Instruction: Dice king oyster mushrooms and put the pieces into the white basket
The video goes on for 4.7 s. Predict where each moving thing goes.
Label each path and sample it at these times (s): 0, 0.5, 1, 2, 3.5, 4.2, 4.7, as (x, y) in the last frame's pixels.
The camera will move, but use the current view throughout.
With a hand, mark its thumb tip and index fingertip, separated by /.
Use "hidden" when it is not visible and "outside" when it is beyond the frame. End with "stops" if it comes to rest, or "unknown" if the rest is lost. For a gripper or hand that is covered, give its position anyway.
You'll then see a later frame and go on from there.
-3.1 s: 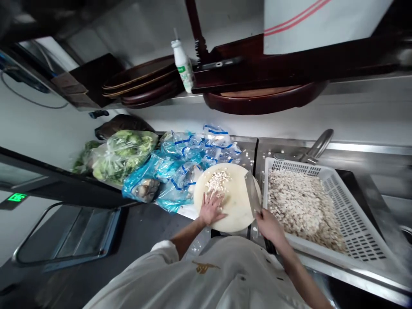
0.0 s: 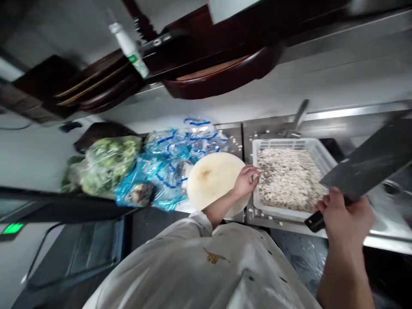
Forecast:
king oyster mushroom: hidden hidden (180, 164) (189, 176) (212, 190) (213, 190) (215, 186)
clear plastic bag with blue stripes: (174, 174) (171, 172) (168, 170) (164, 154) (165, 134) (167, 146) (154, 135)

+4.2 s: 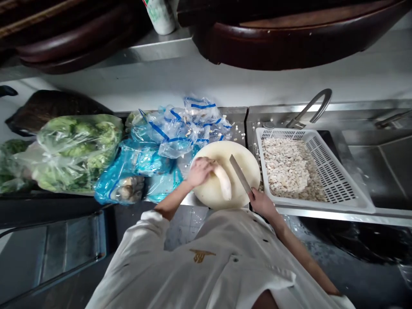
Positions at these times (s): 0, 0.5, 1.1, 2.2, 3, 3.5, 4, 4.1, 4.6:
steel cleaver: (240, 175) (238, 174) (245, 171) (224, 172) stops
clear plastic bag with blue stripes: (169, 130) (150, 114) (140, 115) stops
left hand: (207, 171)/(215, 163) (158, 118)/(146, 106) (215, 172)/(226, 168) (220, 181)/(219, 171) (220, 181)/(218, 172) stops
right hand: (249, 192)/(250, 195) (249, 191)/(248, 192) (250, 190)/(250, 193) (237, 192)/(240, 195) (234, 190)/(238, 195) (234, 192)/(240, 197) (230, 188)/(235, 193) (233, 191)/(237, 195) (235, 191)/(238, 194)

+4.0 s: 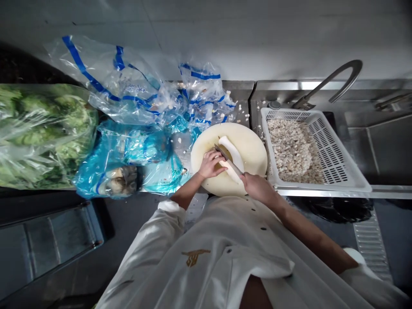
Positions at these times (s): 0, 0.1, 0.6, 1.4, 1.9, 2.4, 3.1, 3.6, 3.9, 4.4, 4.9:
steel cleaver: (231, 162) (232, 161) (233, 162) (232, 163) (221, 155) (228, 163) (253, 158) (251, 158) (243, 157) (246, 154) (239, 150)
king oyster mushroom: (230, 162) (231, 160) (230, 160) (230, 161) (226, 157) (226, 159) (229, 162) (224, 160) (221, 160) (224, 161) (227, 161)
left hand: (227, 169)/(225, 159) (228, 168)/(225, 159) (225, 167)/(223, 160) (224, 166)/(223, 160) (222, 164)/(221, 159) (221, 164)/(219, 160) (217, 166)/(224, 159) unknown
right hand: (240, 175)/(243, 179) (243, 178)/(245, 182) (246, 178)/(248, 181) (246, 180)/(250, 183) (232, 172)/(234, 174) (240, 183)/(242, 184) (261, 179)/(260, 181) (260, 178)/(258, 180) (253, 175)/(252, 177) (255, 171)/(256, 175) (251, 167)/(252, 170)

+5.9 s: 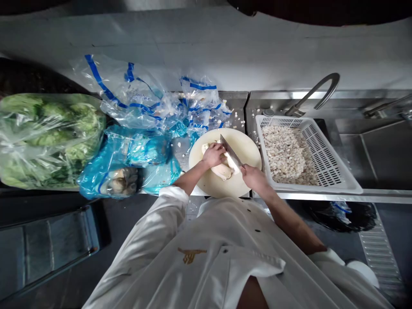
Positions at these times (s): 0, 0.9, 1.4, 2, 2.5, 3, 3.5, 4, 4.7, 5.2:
steel cleaver: (231, 153) (229, 152) (231, 157) (230, 153) (228, 150) (228, 150) (224, 158) (224, 155) (214, 152) (216, 155)
left hand: (227, 157)/(226, 152) (221, 154)/(223, 151) (221, 154)/(224, 151) (219, 154)/(222, 150) (217, 153)/(220, 150) (216, 152)/(218, 148) (214, 173)/(215, 162) (215, 170)/(214, 160) stops
right hand: (241, 167)/(243, 170) (240, 166)/(241, 170) (242, 174)/(244, 177) (240, 167)/(241, 171) (237, 164)/(237, 167) (239, 165)/(239, 169) (235, 175)/(236, 178) (235, 174)/(237, 177) (224, 168)/(227, 171) (227, 171)/(232, 174)

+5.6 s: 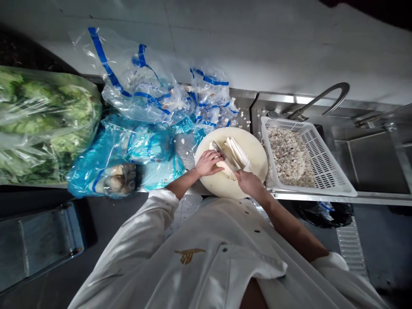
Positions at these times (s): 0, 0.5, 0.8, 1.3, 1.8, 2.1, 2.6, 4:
steel cleaver: (225, 156) (223, 152) (226, 156) (225, 156) (219, 152) (224, 159) (231, 148) (260, 149)
left hand: (224, 169)/(224, 159) (223, 169)/(223, 159) (223, 169)/(223, 160) (222, 167)/(222, 160) (220, 166)/(222, 161) (219, 165)/(221, 163) (219, 161)/(221, 158) (231, 169)/(234, 149)
right hand: (236, 173)/(238, 175) (234, 168)/(235, 171) (238, 172)/(240, 174) (234, 172)/(235, 174) (230, 169)/(232, 172) (236, 173)/(238, 177) (237, 164)/(238, 173) (267, 167)/(265, 170)

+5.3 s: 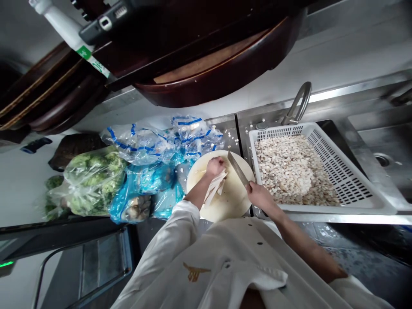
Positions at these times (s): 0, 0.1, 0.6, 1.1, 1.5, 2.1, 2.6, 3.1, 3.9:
steel cleaver: (238, 171) (236, 170) (236, 174) (228, 169) (225, 169) (218, 169) (215, 169) (212, 172) (208, 177)
right hand: (246, 185)/(248, 189) (246, 187)/(248, 190) (244, 191)/(244, 194) (241, 184)/(243, 186) (237, 182)/(239, 184) (232, 182)/(234, 184) (227, 183)/(230, 184) (223, 185)/(227, 186) (221, 190)/(226, 191)

